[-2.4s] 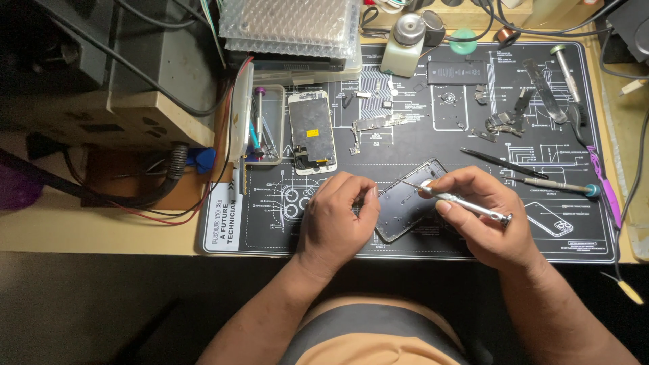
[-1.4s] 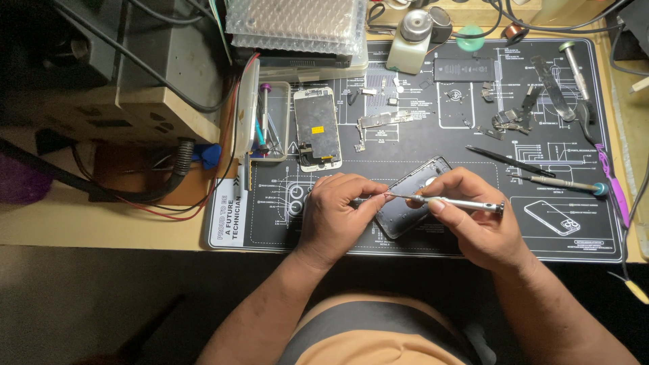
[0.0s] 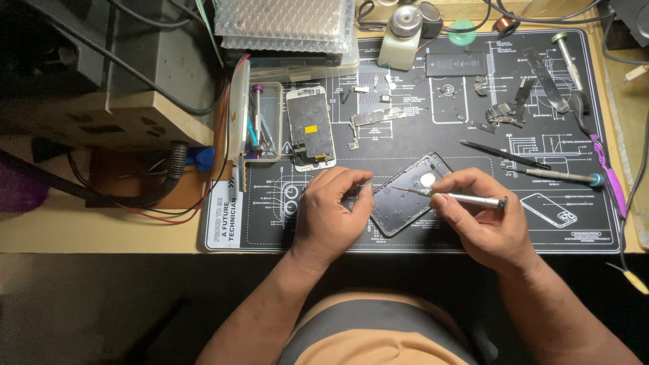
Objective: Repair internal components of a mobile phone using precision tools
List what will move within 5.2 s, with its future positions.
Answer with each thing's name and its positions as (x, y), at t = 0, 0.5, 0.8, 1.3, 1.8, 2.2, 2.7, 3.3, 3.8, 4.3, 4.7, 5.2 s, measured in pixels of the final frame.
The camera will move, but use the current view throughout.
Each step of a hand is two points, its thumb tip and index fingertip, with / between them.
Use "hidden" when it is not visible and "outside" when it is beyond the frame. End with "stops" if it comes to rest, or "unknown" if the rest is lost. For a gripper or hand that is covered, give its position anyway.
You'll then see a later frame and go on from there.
silver precision screwdriver: (451, 197) (441, 206) (436, 215) (425, 215) (424, 213) (424, 213) (421, 211) (420, 213) (418, 212) (418, 213) (419, 213) (429, 213)
left hand: (370, 186)/(373, 177) (377, 190)/(372, 203) (377, 190)/(374, 201) (377, 191)/(371, 205) (378, 190)/(380, 194) (377, 189)/(379, 193) (378, 189)/(379, 194) (379, 189)/(378, 196) (377, 188)/(376, 196) (377, 189)/(378, 196) (376, 188)/(376, 195) (373, 180)/(381, 180)
right hand: (437, 195)/(436, 189) (449, 227)/(439, 203) (432, 222)/(432, 211) (425, 223)/(423, 212) (424, 219)/(420, 212) (421, 219)/(419, 212) (421, 223)/(412, 213) (417, 215)/(416, 213) (419, 220)/(415, 215) (415, 216)/(412, 214) (418, 216)/(416, 214) (427, 215)/(427, 213)

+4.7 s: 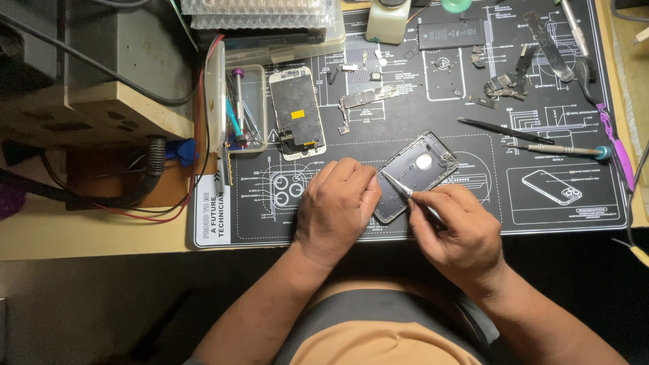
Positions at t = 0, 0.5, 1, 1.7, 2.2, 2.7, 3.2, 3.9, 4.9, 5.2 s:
silver precision screwdriver: (416, 198) (426, 198) (417, 198) (419, 199) (420, 199) (420, 199) (420, 198) (420, 197) (440, 197) (445, 198)
left hand: (369, 174)/(369, 181) (365, 166)/(373, 166) (378, 185)/(385, 175) (377, 180)/(377, 173) (376, 178)/(381, 172) (374, 178)/(379, 174) (376, 177)/(379, 174) (373, 176)/(374, 167) (379, 175)/(370, 176) (377, 173)/(366, 182)
right hand: (414, 201)/(412, 199) (424, 201)/(424, 199) (418, 207)/(419, 199) (420, 206)/(419, 199) (420, 204)/(419, 200) (421, 203)/(419, 199) (420, 202)/(419, 199) (423, 201)/(422, 198) (438, 197)/(438, 194) (441, 198)/(438, 193)

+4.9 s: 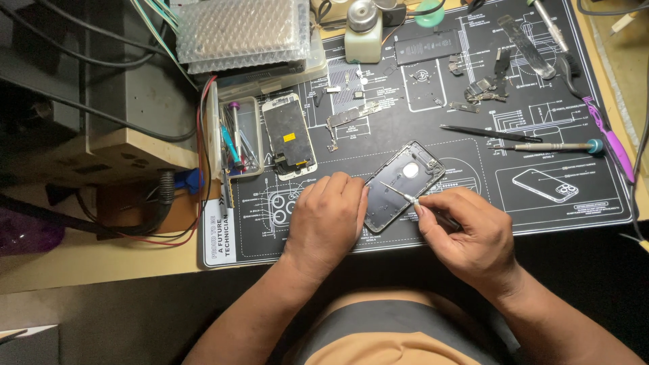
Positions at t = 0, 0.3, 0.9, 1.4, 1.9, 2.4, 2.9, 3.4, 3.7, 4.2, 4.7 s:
right hand: (419, 205)/(419, 202) (422, 206)/(419, 201) (419, 207)/(419, 202) (421, 208)/(416, 203) (415, 205)/(413, 203) (414, 206)/(412, 204) (413, 206)/(409, 203) (412, 207)/(408, 204) (411, 209)/(408, 200) (413, 209)/(407, 207) (412, 209)/(405, 206)

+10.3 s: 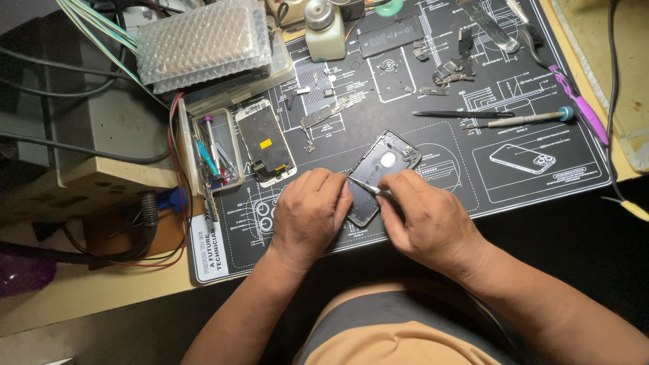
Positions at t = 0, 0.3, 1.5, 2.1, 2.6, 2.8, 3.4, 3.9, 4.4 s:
silver precision screwdriver: (386, 195) (384, 195) (381, 196) (382, 195) (382, 159) (373, 149) (361, 164) (364, 168) (364, 169)
left hand: (343, 183)/(343, 184) (342, 183)/(342, 184) (342, 181)/(340, 184) (341, 180)/(340, 185) (335, 180)/(340, 179) (321, 173)/(329, 170) (300, 142)/(310, 133) (317, 147)/(333, 145) (321, 149)/(331, 149)
right hand: (382, 200)/(378, 188) (376, 201)/(377, 189) (380, 197)/(377, 193) (379, 196)/(378, 194) (380, 162)/(377, 159) (372, 150)/(369, 150) (364, 171)/(359, 164) (364, 176)/(358, 164) (362, 177)/(359, 167)

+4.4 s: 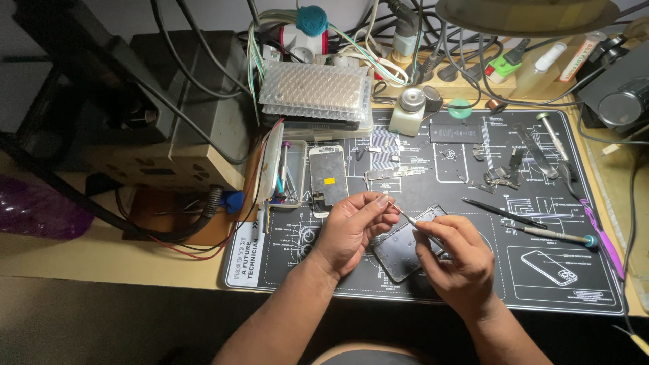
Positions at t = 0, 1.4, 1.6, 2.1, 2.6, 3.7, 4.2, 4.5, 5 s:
silver precision screwdriver: (423, 229) (432, 243) (434, 264) (423, 265) (431, 267) (431, 266) (431, 265) (432, 266) (427, 263)
left hand: (386, 200)/(393, 203) (377, 204)/(385, 204) (372, 233)/(377, 230) (379, 243)/(382, 237) (382, 239)/(378, 251) (383, 241)/(380, 244) (386, 238)/(375, 250) (385, 238)/(378, 252) (390, 238)/(381, 250)
right hand: (418, 235)/(420, 225) (430, 252)/(430, 242) (432, 269)/(431, 262) (422, 269)/(421, 265) (430, 269)/(427, 264) (430, 267)/(427, 260) (432, 268)/(426, 262) (431, 268)/(427, 262) (427, 268)/(424, 260)

